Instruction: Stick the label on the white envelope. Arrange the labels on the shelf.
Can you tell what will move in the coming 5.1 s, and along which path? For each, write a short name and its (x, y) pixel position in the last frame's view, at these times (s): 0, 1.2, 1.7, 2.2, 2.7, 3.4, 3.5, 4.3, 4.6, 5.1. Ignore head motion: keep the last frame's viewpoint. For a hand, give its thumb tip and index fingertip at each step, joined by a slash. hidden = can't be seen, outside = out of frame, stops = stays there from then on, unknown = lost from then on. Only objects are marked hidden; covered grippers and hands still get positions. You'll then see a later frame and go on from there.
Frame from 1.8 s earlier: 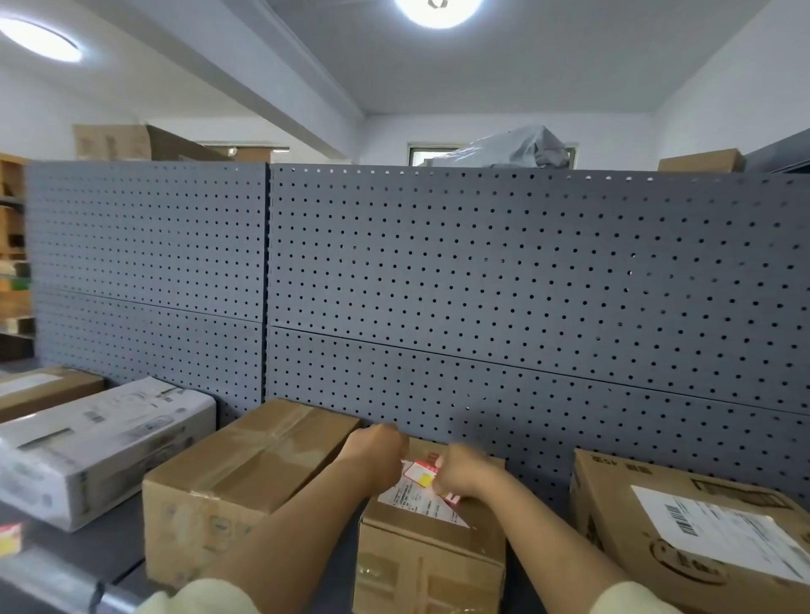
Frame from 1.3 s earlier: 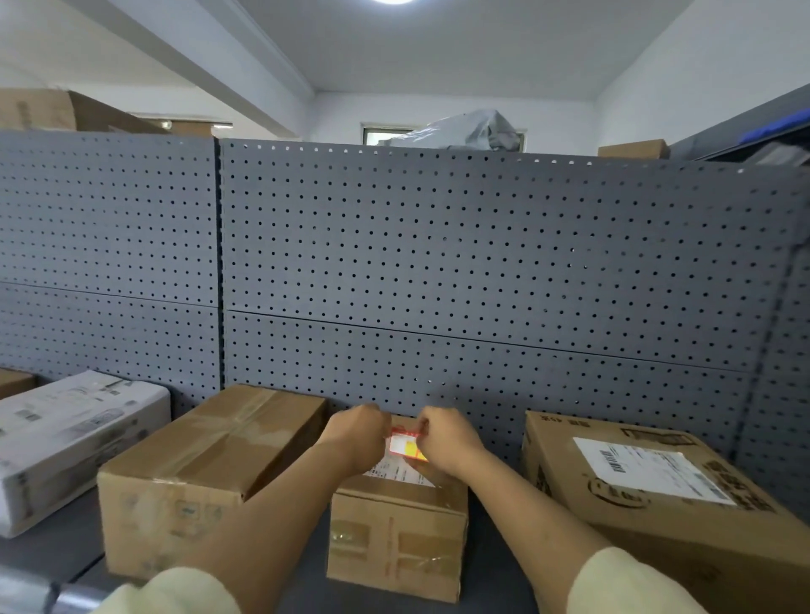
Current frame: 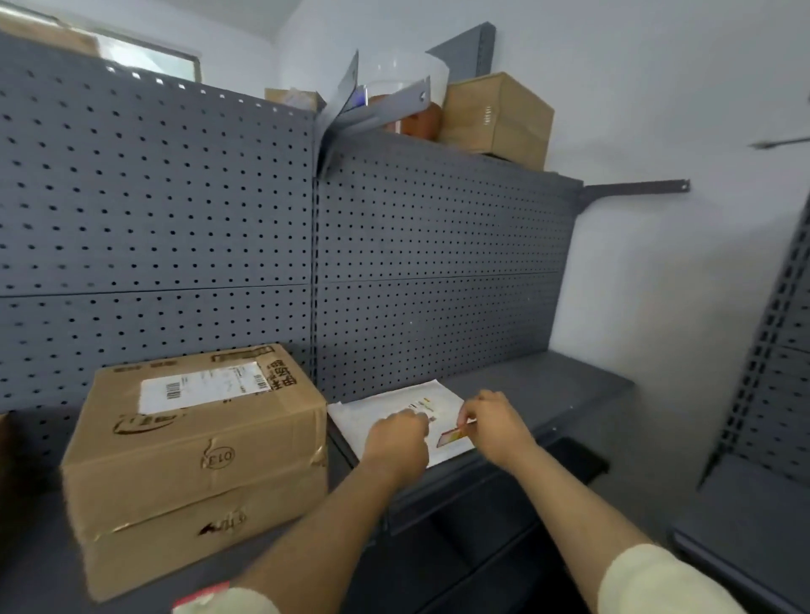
red and yellow label card F: (453, 436) (453, 482) (456, 482) stops
red and yellow label card E: (201, 594) (201, 594) (201, 594) (201, 594) (201, 594) (201, 594) (201, 594) (230, 597) stops
left hand: (411, 435)/(420, 424) (429, 493)/(433, 487) (436, 482)/(441, 462) (429, 488)/(431, 470) (436, 491)/(441, 478) (362, 511)/(355, 483) (328, 519)/(322, 491) outside/(189, 596) outside/(196, 596) outside/(198, 589)
right hand: (470, 420)/(461, 422) (466, 473)/(456, 471) (474, 473)/(462, 465) (478, 474)/(465, 466) (482, 473)/(465, 464) (371, 512)/(363, 502) (342, 521)/(335, 512) (243, 588)/(234, 576) (237, 594)/(232, 579) outside

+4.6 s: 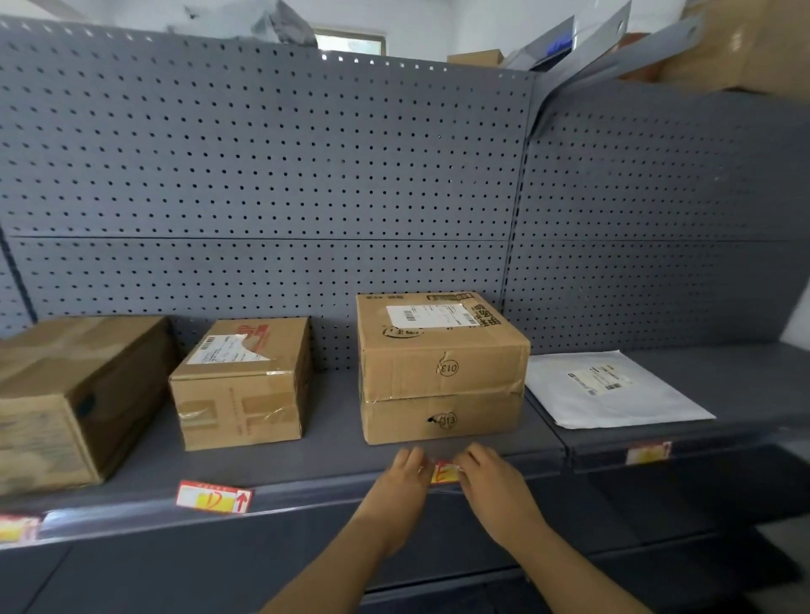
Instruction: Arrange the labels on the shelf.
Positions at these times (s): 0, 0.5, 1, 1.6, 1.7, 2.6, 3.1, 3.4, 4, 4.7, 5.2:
red and yellow label card D: (213, 498) (213, 498) (213, 498) (213, 498) (213, 498) (224, 501) (228, 504) (230, 506) (224, 506) (218, 507) (218, 507)
left hand: (405, 490)/(428, 458) (416, 506)/(431, 453) (423, 523)/(436, 465) (424, 507)/(437, 454) (412, 516)/(433, 462) (171, 485)/(188, 480) (174, 497)/(189, 490) (183, 513)/(209, 487) (175, 531)/(215, 486) (78, 569)/(119, 522) outside
right hand: (458, 465)/(452, 455) (492, 542)/(471, 500) (501, 565)/(470, 494) (469, 505)/(452, 454) (451, 522)/(441, 478) (228, 499)/(226, 486) (259, 499)/(247, 485) (261, 498)/(248, 476) (247, 514)/(229, 484) (255, 514)/(244, 510) (39, 542)/(22, 534)

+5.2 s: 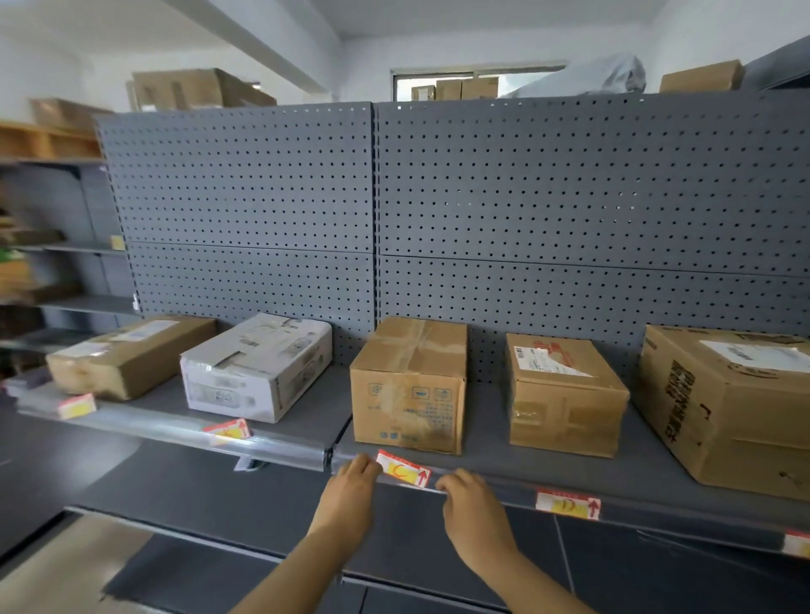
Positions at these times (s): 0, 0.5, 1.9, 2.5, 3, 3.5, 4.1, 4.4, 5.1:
red and yellow label card C: (402, 470) (406, 472) (406, 477) (421, 481) stops
left hand: (357, 497)/(381, 462) (358, 457)/(377, 446) (374, 488)/(397, 454) (266, 488)/(287, 455) (167, 450)/(191, 427) (183, 422)/(199, 418) (211, 418)/(231, 409) (214, 420)/(229, 412) (222, 413)/(230, 416)
right hand: (451, 490)/(434, 480) (426, 470)/(418, 459) (419, 493)/(401, 452) (368, 469)/(351, 458) (248, 422)/(238, 406) (241, 423)/(234, 414) (232, 422)/(230, 415) (237, 428)/(233, 412) (236, 417)/(232, 413)

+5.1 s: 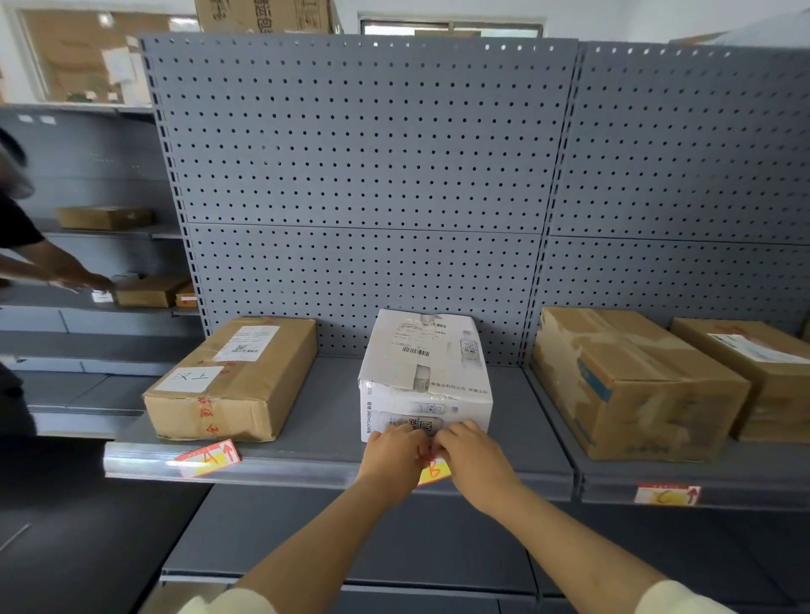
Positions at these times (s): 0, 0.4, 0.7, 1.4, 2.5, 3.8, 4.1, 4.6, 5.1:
red and yellow label card B: (433, 470) (426, 474) (419, 475) (419, 482) (412, 487) (382, 481) stops
red and yellow label card A: (209, 457) (209, 457) (209, 457) (209, 457) (209, 457) (213, 459) (212, 463) (214, 471) (214, 472)
left hand: (423, 446)/(427, 446) (410, 456)/(417, 443) (389, 477)/(406, 453) (392, 482)/(409, 457) (334, 532)/(352, 500) (186, 458)/(203, 435) (181, 450)/(196, 439) (178, 456)/(199, 445) (178, 470)/(210, 448)
right hand: (447, 449)/(434, 443) (448, 460)/(431, 451) (451, 469)/(429, 456) (440, 480)/(419, 465) (441, 492)/(413, 459) (223, 450)/(222, 444) (221, 448)/(215, 441) (226, 464)/(214, 452) (222, 476)/(214, 453)

